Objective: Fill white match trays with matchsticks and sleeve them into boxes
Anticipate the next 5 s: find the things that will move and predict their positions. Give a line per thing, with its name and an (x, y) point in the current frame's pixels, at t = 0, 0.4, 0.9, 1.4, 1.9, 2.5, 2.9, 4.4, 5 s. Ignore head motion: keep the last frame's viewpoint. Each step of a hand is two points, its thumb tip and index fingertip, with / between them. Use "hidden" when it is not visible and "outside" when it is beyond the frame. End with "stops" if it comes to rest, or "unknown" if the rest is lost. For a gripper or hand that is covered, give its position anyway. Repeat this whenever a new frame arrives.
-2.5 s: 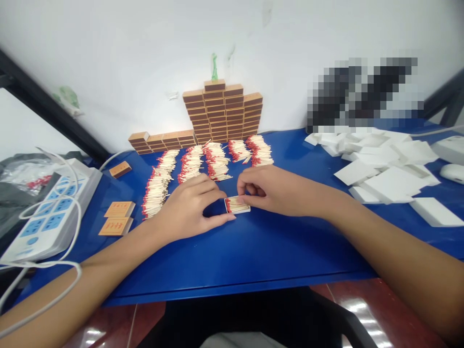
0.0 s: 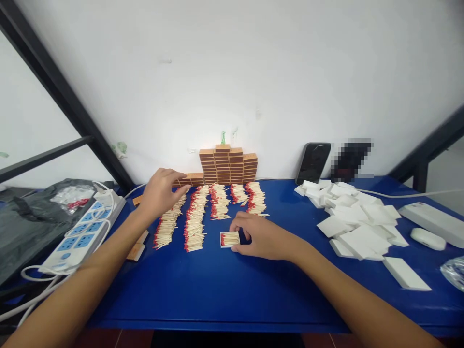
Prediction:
white match tray: (230, 239) (231, 236) (233, 218) (233, 209) (229, 212) (228, 212) (230, 211) (229, 214) (235, 220)
orange matchbox sleeve: (137, 200) (142, 198) (157, 190) (208, 208) (209, 208) (209, 209) (210, 209) (209, 208) (212, 216)
left hand: (190, 186)/(188, 180) (146, 196)/(144, 191) (161, 197)/(157, 187) (206, 220)/(204, 201) (206, 220)/(204, 202) (206, 223)/(204, 204) (208, 223)/(204, 205) (211, 225)/(214, 204) (216, 231)/(218, 211)
right hand: (235, 249)/(234, 238) (236, 244)/(236, 237) (236, 227)/(237, 218) (233, 218)/(235, 205) (228, 222)/(230, 207) (230, 221)/(226, 203) (232, 219)/(223, 210) (229, 221)/(225, 212) (229, 215)/(232, 216)

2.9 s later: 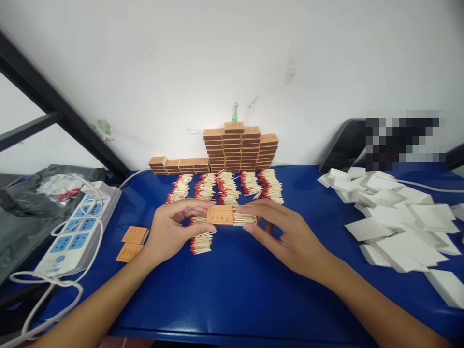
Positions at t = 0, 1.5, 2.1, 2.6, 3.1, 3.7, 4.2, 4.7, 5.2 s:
white match tray: (244, 216) (242, 216) (250, 225) (254, 224) hidden hidden hidden hidden hidden
orange matchbox sleeve: (220, 215) (219, 215) (225, 227) (231, 234) (259, 226) (218, 191) (152, 156) (152, 159) (155, 163)
white match tray: hidden hidden hidden hidden hidden hidden (341, 194) (341, 194) (321, 209)
left hand: (217, 229)/(211, 205) (220, 228)/(224, 205) (227, 236)/(230, 214) (236, 239)/(236, 215) (264, 233)/(265, 211) (223, 197)/(218, 181) (161, 159)/(152, 152) (159, 156)/(144, 153) (198, 184)/(192, 175)
right hand: (248, 226)/(236, 214) (242, 225)/(238, 214) (243, 219)/(245, 218) (244, 218)/(247, 218) (286, 197)/(252, 180) (264, 199)/(261, 174) (255, 202)/(246, 194) (261, 201)/(247, 203) (316, 171)/(316, 174)

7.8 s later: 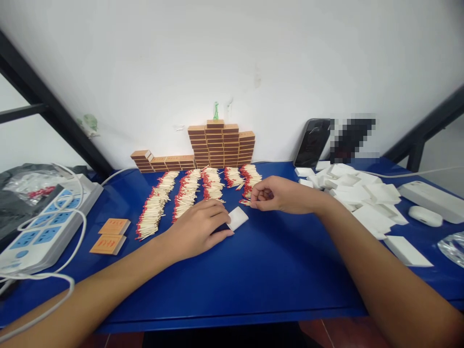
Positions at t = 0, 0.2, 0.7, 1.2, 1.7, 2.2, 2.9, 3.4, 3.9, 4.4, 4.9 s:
small bunch of red-tipped matchsticks: (248, 202) (241, 210) (235, 220) (235, 221) (234, 219) (234, 219) (233, 220) (234, 221) (234, 221) (234, 221) hidden
small bunch of red-tipped matchsticks: hidden hidden hidden hidden hidden hidden hidden (252, 202) (247, 205) (243, 202) (232, 215)
left hand: (233, 232)/(232, 225) (235, 237)/(229, 224) (229, 226)/(231, 211) (229, 227)/(234, 208) (229, 226)/(234, 207) (229, 226)/(234, 206) (228, 223)/(234, 203) (229, 225)/(235, 204) (229, 224)/(236, 205) (228, 222)/(233, 201) (228, 222)/(233, 200)
right hand: (252, 208)/(256, 210) (245, 215)/(251, 216) (246, 223)/(245, 224) (242, 223)/(245, 226) (238, 219)/(242, 223) (240, 219)/(245, 222) (242, 218)/(241, 221) (259, 201)/(262, 204) (250, 205)/(252, 205) (245, 201)/(250, 206) (239, 212)/(240, 217)

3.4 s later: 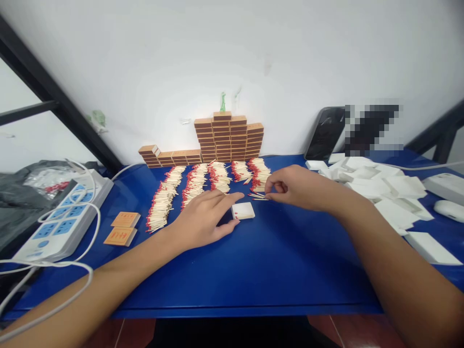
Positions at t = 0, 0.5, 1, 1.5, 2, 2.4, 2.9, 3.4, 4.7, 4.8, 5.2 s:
small bunch of red-tipped matchsticks: (260, 195) (255, 198) (250, 196) (240, 209) (241, 210) (243, 212) hidden hidden hidden hidden hidden
right hand: (267, 195)/(270, 198) (258, 198)/(259, 199) (252, 195)/(258, 200) (246, 206)/(247, 211) (247, 209)/(249, 213) (264, 186)/(268, 191) (263, 195)/(258, 195) (260, 196)/(258, 196) (262, 196)/(268, 200) (262, 197)/(268, 201) (264, 202)/(265, 204)

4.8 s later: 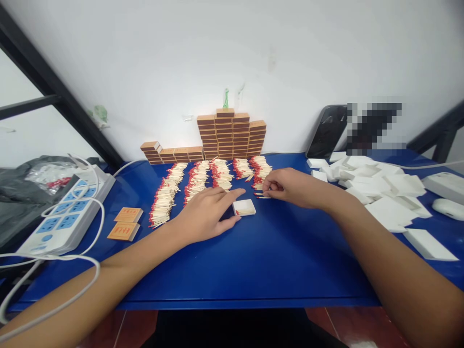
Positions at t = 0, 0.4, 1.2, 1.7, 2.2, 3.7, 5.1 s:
small bunch of red-tipped matchsticks: (263, 195) (262, 197) (262, 200) (260, 198) (262, 199) (245, 208) hidden

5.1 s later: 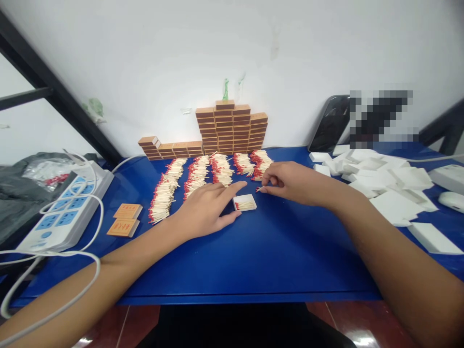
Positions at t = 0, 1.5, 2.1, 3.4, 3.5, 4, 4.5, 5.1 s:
small bunch of red-tipped matchsticks: (262, 189) (245, 204) (246, 204) hidden hidden hidden hidden hidden
right hand: (261, 190)/(266, 189) (251, 201)/(253, 204) (265, 177)/(260, 177) (265, 183)/(267, 187) (265, 181)/(266, 187) (261, 185)/(262, 189) (260, 185)/(259, 187) (262, 185)/(264, 189)

